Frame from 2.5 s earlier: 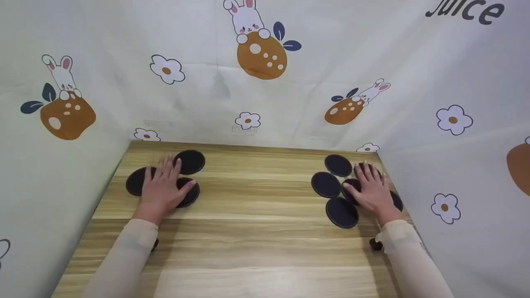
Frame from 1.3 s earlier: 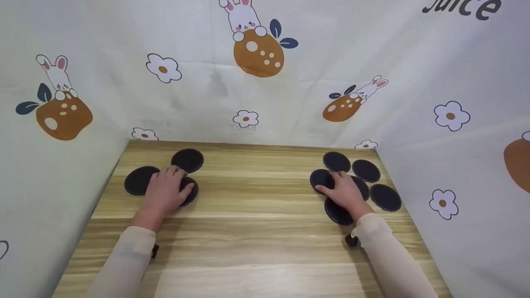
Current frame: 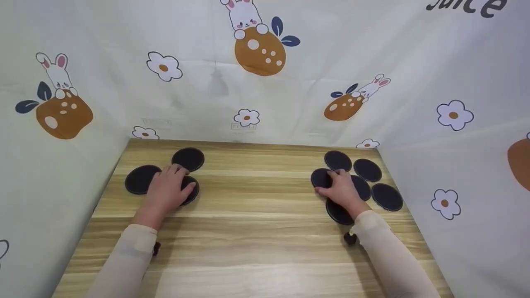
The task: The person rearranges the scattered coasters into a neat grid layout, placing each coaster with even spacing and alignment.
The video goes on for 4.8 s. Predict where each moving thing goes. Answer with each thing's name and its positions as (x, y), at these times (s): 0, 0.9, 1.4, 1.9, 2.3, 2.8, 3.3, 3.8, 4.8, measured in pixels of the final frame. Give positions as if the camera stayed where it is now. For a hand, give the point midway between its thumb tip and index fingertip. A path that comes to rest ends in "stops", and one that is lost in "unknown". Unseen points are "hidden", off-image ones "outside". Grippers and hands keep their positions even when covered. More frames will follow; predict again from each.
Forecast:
round black coaster: (325, 180) (306, 162) (292, 156) (290, 153) (286, 157) (285, 161) stops
right hand: (319, 182) (300, 166) (287, 160) (284, 157) (281, 160) (280, 164) (278, 164) (282, 164) (314, 174)

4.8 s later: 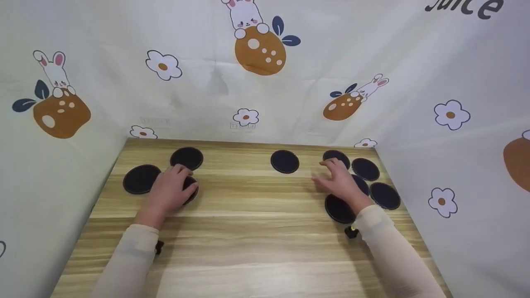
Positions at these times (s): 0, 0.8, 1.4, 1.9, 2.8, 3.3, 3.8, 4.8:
round black coaster: (354, 187) (354, 187) (354, 187) (354, 187) (353, 186) (347, 179) (336, 174) (294, 159)
right hand: (313, 173) (331, 176) (344, 179) (347, 185) (346, 187) (342, 181) (332, 175) (288, 163)

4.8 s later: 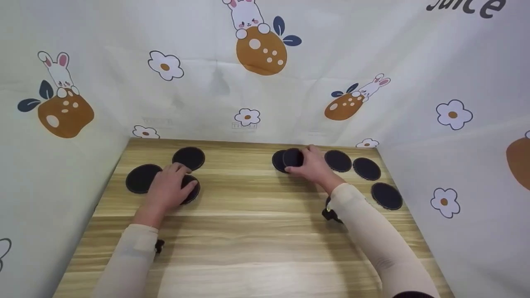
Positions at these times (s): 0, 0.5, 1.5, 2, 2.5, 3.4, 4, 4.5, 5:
round black coaster: (295, 159) (277, 155) (258, 150) (256, 155) (257, 157) stops
right hand: (289, 162) (272, 159) (252, 154) (251, 158) (251, 159) (249, 161) (250, 162) (256, 162) (274, 166)

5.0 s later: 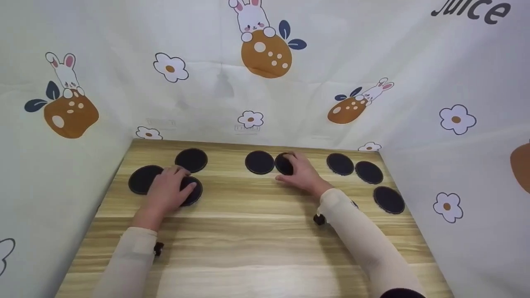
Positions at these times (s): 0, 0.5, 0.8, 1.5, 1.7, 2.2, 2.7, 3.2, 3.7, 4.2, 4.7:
round black coaster: (186, 191) (186, 191) (186, 191) (186, 191) (186, 191) (186, 191) (188, 191) (191, 190) (206, 175) (222, 164) (229, 157)
left hand: (188, 181) (189, 181) (190, 181) (189, 181) (190, 185) (190, 192) (190, 193) (193, 192) (207, 178) (222, 166) (230, 159)
right hand: (276, 169) (283, 173) (284, 177) (283, 180) unknown

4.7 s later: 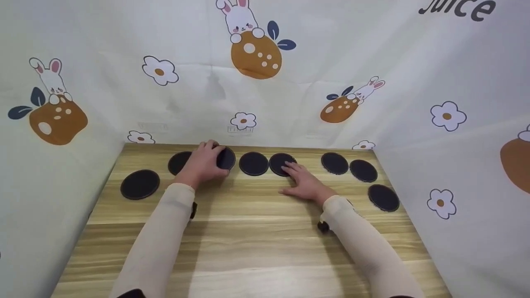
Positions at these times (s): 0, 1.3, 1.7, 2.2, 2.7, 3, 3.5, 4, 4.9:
left hand: (223, 162) (227, 163) (228, 164) (227, 164) (227, 163) (219, 159) (197, 155) (190, 156) (189, 163)

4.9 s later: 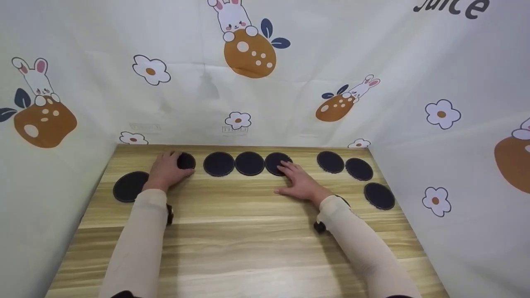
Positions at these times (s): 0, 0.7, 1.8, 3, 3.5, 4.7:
round black coaster: (181, 164) (182, 166) (214, 178) (222, 188) stops
left hand: (184, 163) (185, 165) (216, 180) (225, 189) (225, 192) (226, 194)

